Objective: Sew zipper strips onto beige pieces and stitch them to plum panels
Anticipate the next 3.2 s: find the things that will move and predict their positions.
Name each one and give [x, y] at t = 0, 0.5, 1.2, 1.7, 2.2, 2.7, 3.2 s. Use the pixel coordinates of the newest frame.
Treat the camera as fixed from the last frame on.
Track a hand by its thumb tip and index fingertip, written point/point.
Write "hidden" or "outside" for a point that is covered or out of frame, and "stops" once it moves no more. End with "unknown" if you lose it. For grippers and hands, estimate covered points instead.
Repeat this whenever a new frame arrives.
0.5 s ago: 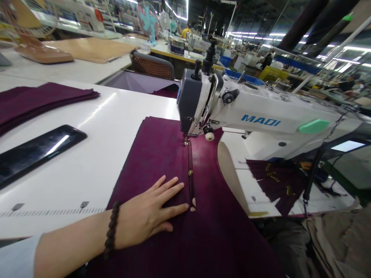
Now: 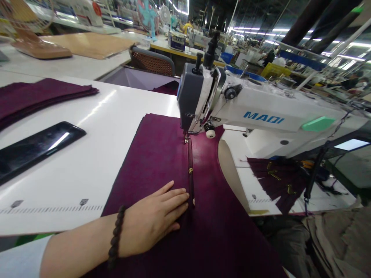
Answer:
plum fabric panel with zipper slot: [188, 197] [189, 192] [186, 185] [186, 181] [185, 168] [185, 156] [182, 152]
beige fabric piece with zipper strip: [230, 171] [230, 171] [228, 167] [226, 164] [223, 153] [222, 146] [222, 144]
left hand: [177, 225]/[192, 207] [185, 238]/[197, 210] [186, 242]/[198, 209] [187, 233]/[197, 201] [188, 204]/[195, 183] [185, 180]/[192, 167] [184, 168]/[189, 159]

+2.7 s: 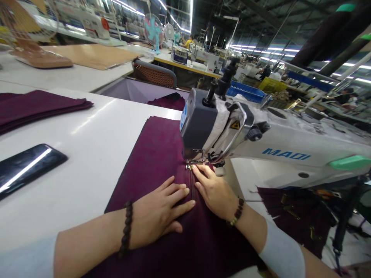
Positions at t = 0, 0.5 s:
plum fabric panel with zipper slot: [187, 189] [183, 181]
left hand: [187, 228]/[196, 205] [186, 208]/[192, 193]
right hand: [197, 183]/[191, 167] [196, 172]/[191, 169]

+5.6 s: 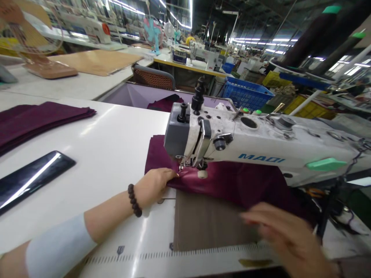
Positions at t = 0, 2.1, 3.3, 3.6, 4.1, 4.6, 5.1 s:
plum fabric panel with zipper slot: [217, 176] [223, 182] [214, 183] [212, 183] [212, 187] [211, 187] [214, 185]
left hand: [165, 181]/[179, 177] [182, 173]/[179, 177] [179, 197]/[180, 173] stops

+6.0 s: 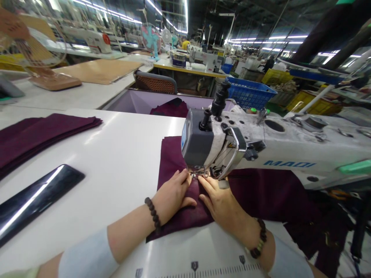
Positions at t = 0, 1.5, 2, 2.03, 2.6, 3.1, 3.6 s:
plum fabric panel with zipper slot: [231, 192] [232, 189] [225, 191] [224, 191] [205, 229] stops
left hand: [195, 204]/[193, 178] [195, 198]/[193, 177] [188, 193]/[190, 174] [186, 192]/[189, 174] [195, 204]/[195, 187] [196, 204]/[199, 189] [194, 202]/[197, 190]
right hand: [204, 194]/[197, 177] [201, 190]/[197, 176] [213, 196]/[213, 181] [216, 198]/[216, 183] [209, 207]/[199, 190] stops

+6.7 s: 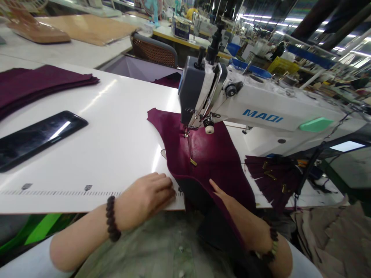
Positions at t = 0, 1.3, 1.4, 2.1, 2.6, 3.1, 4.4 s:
plum fabric panel with zipper slot: [206, 170] [196, 176] [196, 175] [196, 167] [194, 158] [191, 154] [189, 149]
left hand: [174, 190]/[175, 193] [187, 218]/[187, 187] [188, 216]/[188, 188] [188, 203]/[185, 177] [186, 186]/[185, 162] [183, 175]/[185, 153] [182, 165]/[187, 150]

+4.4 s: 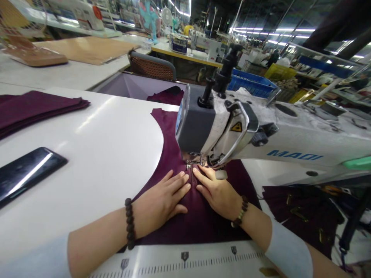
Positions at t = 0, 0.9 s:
plum fabric panel with zipper slot: [194, 185] [193, 174]
left hand: [186, 210]/[192, 187] [188, 187]/[190, 175]
right hand: [200, 184]/[192, 170] [200, 170]/[195, 172]

